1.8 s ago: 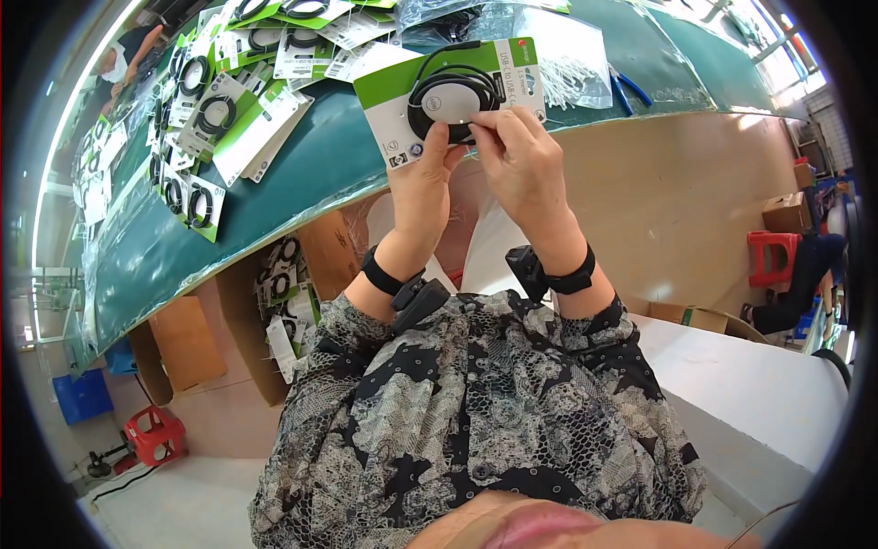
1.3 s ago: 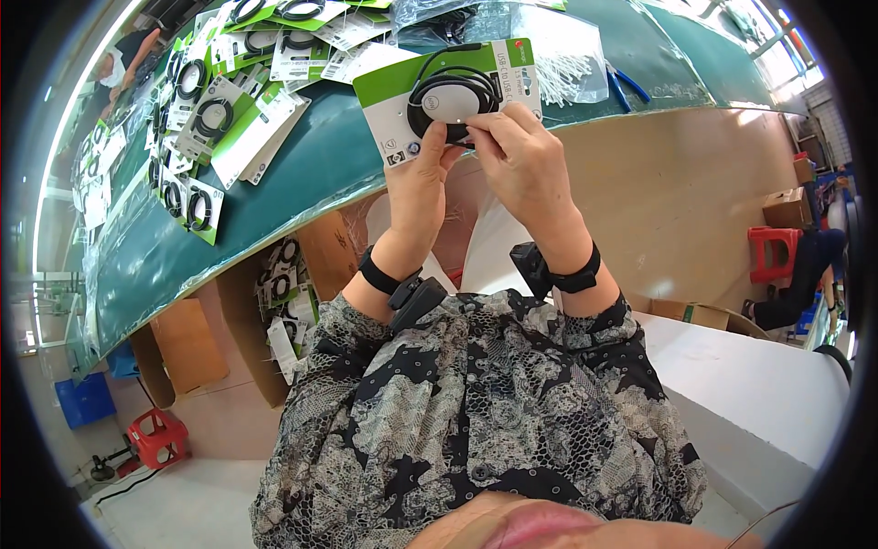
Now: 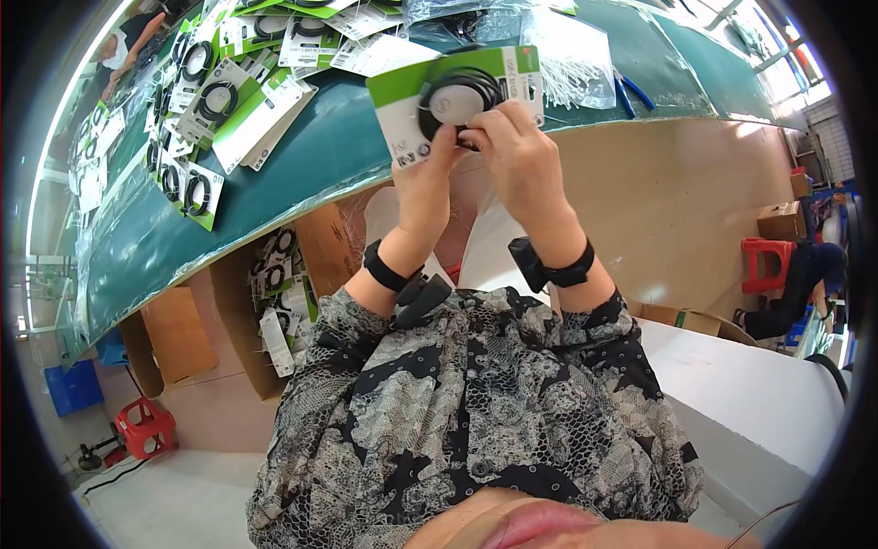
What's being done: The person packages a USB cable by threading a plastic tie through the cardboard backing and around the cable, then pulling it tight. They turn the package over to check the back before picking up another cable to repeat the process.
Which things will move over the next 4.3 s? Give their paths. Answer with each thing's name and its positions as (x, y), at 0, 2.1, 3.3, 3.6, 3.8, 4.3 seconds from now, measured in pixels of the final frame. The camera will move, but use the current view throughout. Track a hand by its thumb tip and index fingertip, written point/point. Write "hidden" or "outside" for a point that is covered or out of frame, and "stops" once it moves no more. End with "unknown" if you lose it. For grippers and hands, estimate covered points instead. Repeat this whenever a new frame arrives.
green and white card with coiled black USB cable: (456, 104) (463, 106) (463, 141) (460, 146) (460, 143) (474, 149)
left hand: (449, 128)/(445, 119) (427, 132)/(448, 118) (454, 157)/(456, 136) (458, 161)/(426, 130) (458, 159)/(404, 116) (467, 173)/(420, 113)
right hand: (500, 126)/(500, 121) (516, 133)/(501, 118) (497, 157)/(519, 128) (491, 170)/(507, 135) (489, 171)/(509, 129) (516, 179)/(511, 137)

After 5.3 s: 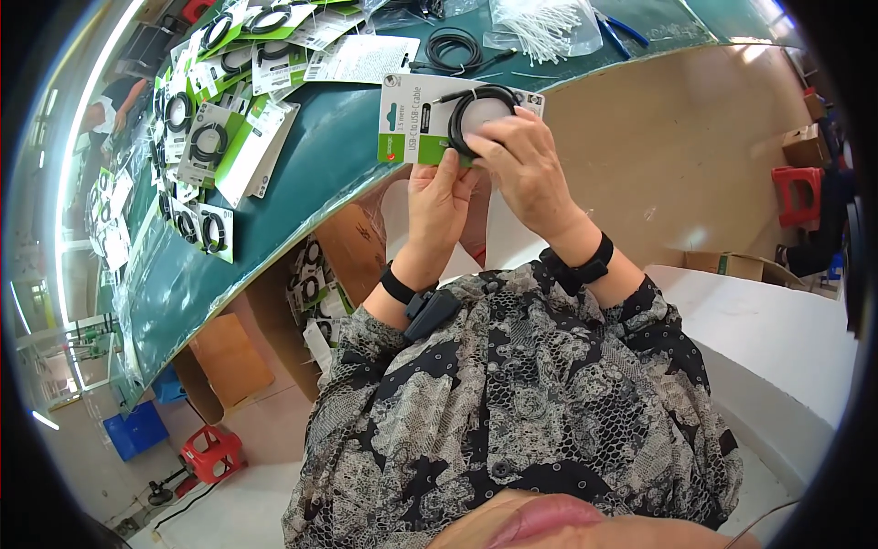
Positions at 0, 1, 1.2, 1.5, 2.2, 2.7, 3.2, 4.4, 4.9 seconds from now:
green and white card with coiled black USB cable: (458, 122) (451, 138) (452, 139) (451, 145) (423, 136) (420, 102) (422, 69) stops
left hand: (446, 151)/(450, 130) (440, 148)/(441, 129) (442, 147)/(446, 130) (441, 157)/(443, 143) (404, 157)/(396, 145) (391, 124)/(399, 123) (382, 102)/(408, 96) (388, 106)/(407, 99) (391, 107)/(411, 100)
right hand: (485, 162)/(478, 129) (487, 163)/(476, 126) (485, 159)/(475, 143) (482, 165)/(469, 153) (533, 40)/(538, 36) (530, 35)/(527, 32) (468, 111)/(469, 106) unknown

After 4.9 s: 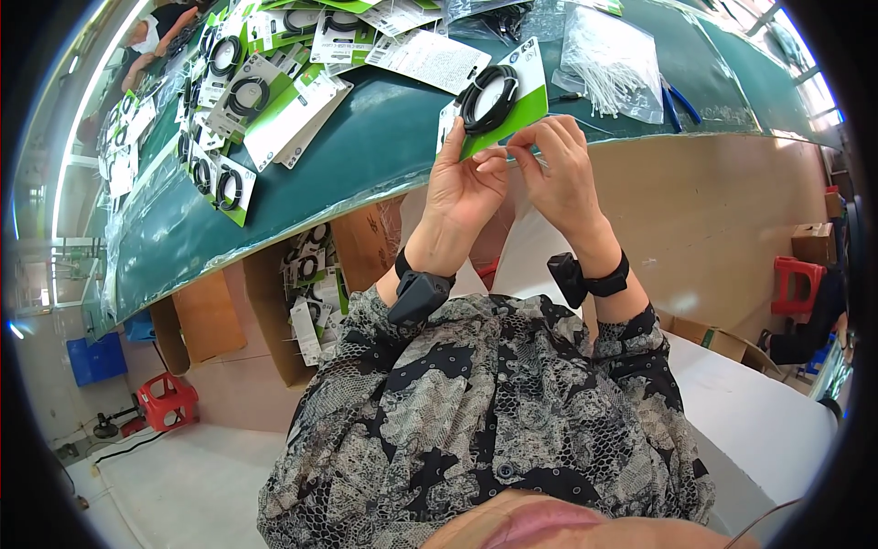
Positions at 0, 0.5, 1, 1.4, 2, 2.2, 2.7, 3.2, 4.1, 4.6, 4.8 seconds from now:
green and white card with coiled black USB cable: (491, 97) (485, 100) (437, 84) (415, 92) (418, 90) (413, 90) (414, 90) (497, 95) (491, 115) (488, 111) (484, 110)
white plastic zip tie: hidden hidden (487, 147) (466, 143) (459, 146) (457, 147) (460, 149) (465, 147) (503, 165) (505, 165) (510, 167)
left hand: (453, 119)/(473, 118) (442, 120)/(464, 119) (432, 112)/(455, 102) (427, 121)/(444, 104) (428, 120)/(443, 105) (426, 119)/(440, 104) (426, 119)/(442, 105) (453, 117)/(476, 110) (483, 145)/(461, 112) (488, 152)/(471, 121) (488, 151)/(466, 113)
right hand: (521, 148)/(525, 143) (601, 88)/(601, 86) (528, 151)/(524, 143) (508, 156)/(500, 137) unknown

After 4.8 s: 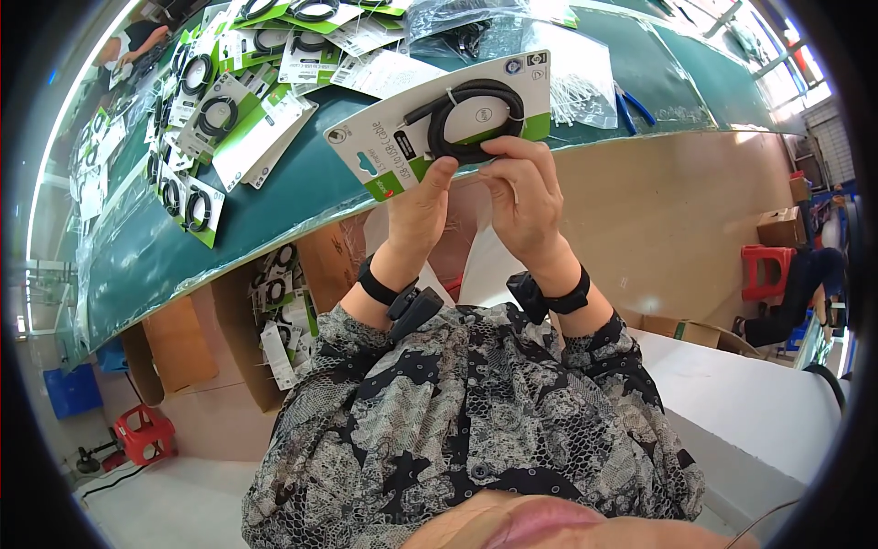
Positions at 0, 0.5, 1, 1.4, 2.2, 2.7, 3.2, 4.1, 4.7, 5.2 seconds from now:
green and white card with coiled black USB cable: (443, 122) (504, 199) (512, 199) (517, 202) (535, 223) (539, 222) (457, 126) (458, 129) (463, 138) (518, 206)
white plastic zip tie: (469, 174) (485, 104) (524, 120) (534, 110) (558, 146) (564, 153) (491, 184) (483, 148) (462, 85) (500, 133)
left hand: (448, 161)/(426, 126) (484, 198)/(491, 167) (483, 193)/(500, 167) (486, 198)/(509, 173) (500, 218)/(525, 201) (502, 219)/(527, 201) (458, 170)/(451, 136) (456, 166)/(444, 135) (462, 172)/(453, 145) (487, 213)/(496, 182)
right hand: (483, 169)/(488, 169) (488, 187)/(489, 166) (487, 197)/(488, 172) (483, 210)/(488, 183) (490, 222)/(499, 189) (483, 220)/(487, 190) (525, 187)/(528, 156) (508, 161)/(501, 151) (503, 163)/(500, 152) (503, 207)/(510, 176)

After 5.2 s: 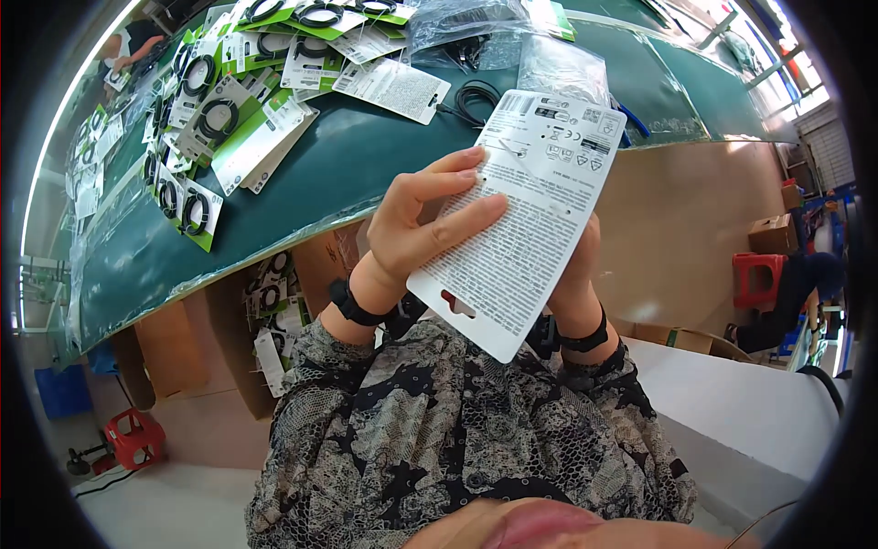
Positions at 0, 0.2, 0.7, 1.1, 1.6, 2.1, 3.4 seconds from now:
green and white card with coiled black USB cable: (521, 217) (518, 214) (516, 214) (519, 218) (445, 131) (456, 139) (449, 150)
white plastic zip tie: (505, 145) (506, 143) (507, 143) (521, 149) (478, 187) (477, 180) (471, 172)
left hand: (490, 223)/(501, 193) (488, 223)/(500, 196) (489, 220)/(497, 190) (493, 218)/(504, 191) (446, 185)/(442, 151) (412, 174)/(445, 149) (455, 187)/(440, 154)
right hand: (506, 218)/(514, 187) (502, 218)/(515, 187) (504, 213)/(518, 185) (507, 210)/(519, 184) (493, 186)/(492, 168) (488, 193)/(482, 173) (491, 185)/(490, 174)

